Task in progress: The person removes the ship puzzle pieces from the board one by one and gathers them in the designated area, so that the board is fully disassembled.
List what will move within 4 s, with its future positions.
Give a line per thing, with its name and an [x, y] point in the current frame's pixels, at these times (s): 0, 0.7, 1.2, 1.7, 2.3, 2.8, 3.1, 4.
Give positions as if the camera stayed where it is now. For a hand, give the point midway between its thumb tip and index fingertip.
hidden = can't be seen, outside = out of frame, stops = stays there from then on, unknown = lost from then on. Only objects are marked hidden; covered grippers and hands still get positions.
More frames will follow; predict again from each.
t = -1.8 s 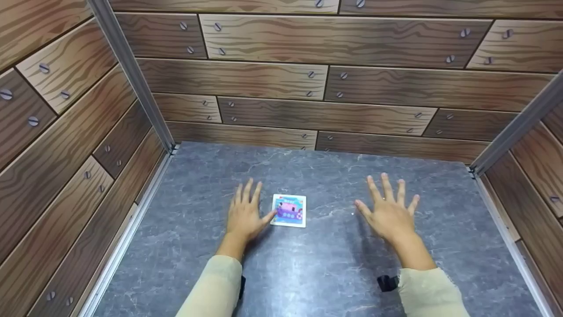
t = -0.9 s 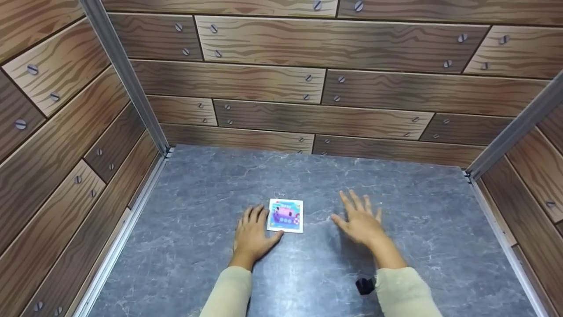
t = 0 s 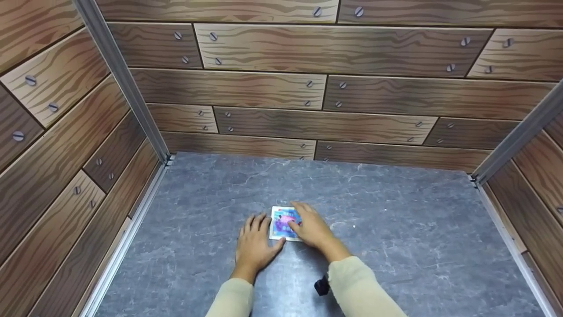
right hand: [299, 214] [290, 213] stops

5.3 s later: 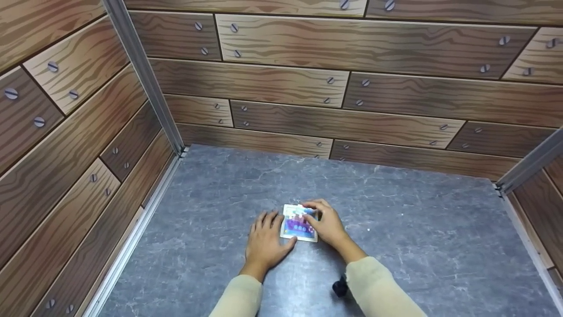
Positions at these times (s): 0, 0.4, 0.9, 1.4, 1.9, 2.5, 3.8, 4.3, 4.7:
white and teal puzzle piece: [300, 210] [323, 211] [354, 219] [362, 226] stops
right hand: [310, 212] [331, 215] [361, 222] [372, 227] [370, 229] [370, 231] [371, 228] [354, 210] [319, 215]

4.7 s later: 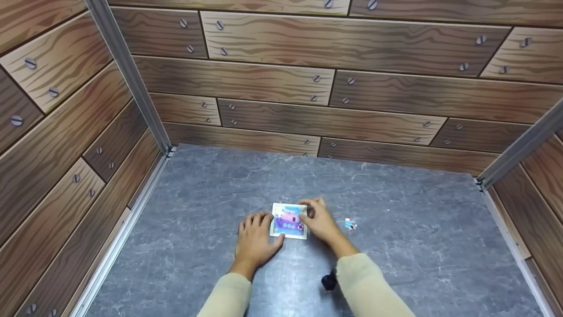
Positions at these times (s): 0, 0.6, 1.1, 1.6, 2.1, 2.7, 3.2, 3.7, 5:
right hand: [307, 212] [296, 213] stops

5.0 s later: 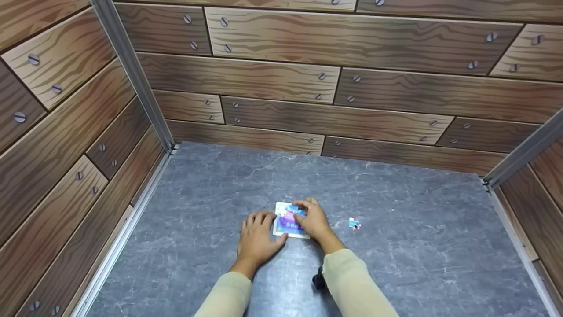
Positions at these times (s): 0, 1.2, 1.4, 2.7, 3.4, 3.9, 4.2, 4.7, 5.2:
blue and pink puzzle piece: [294, 209] [296, 205] [297, 204] [375, 222] [377, 226] stops
right hand: [301, 213] [303, 207] [304, 206] [382, 225] [382, 228] [382, 229] [381, 229] [385, 228] [389, 216]

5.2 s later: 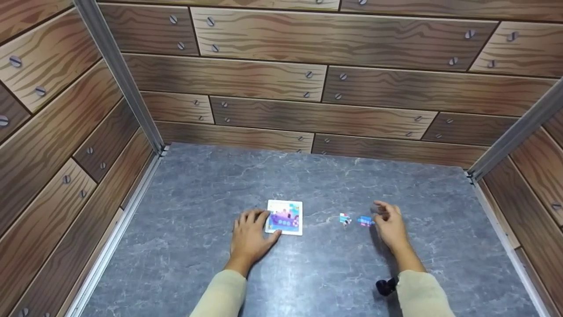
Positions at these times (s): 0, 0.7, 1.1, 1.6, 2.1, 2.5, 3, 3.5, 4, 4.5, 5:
light blue puzzle piece with an orange patch: [296, 208] [296, 208] [296, 208] [295, 209] [295, 209] [294, 207] [295, 208] [296, 207] [300, 208] [319, 212] [362, 222]
right hand: [379, 210] [308, 212] [301, 214] [299, 214] [299, 214] [301, 210] [302, 209] [304, 207] [308, 208] [327, 214] [368, 221]

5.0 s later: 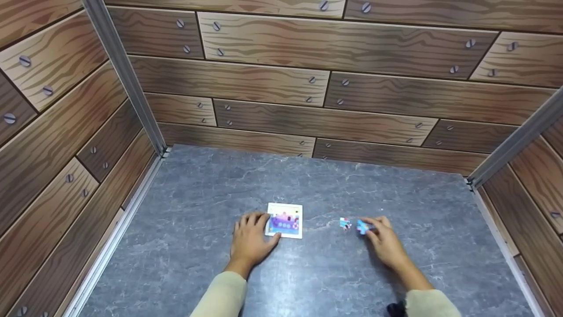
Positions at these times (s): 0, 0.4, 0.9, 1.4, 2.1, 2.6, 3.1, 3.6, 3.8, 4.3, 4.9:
light blue puzzle piece with an orange patch: [362, 227] [385, 230] stops
right hand: [368, 226] [391, 229] [393, 230] [390, 232] [391, 230] [393, 227] [368, 211] [320, 214] [305, 217] [290, 220] [287, 221]

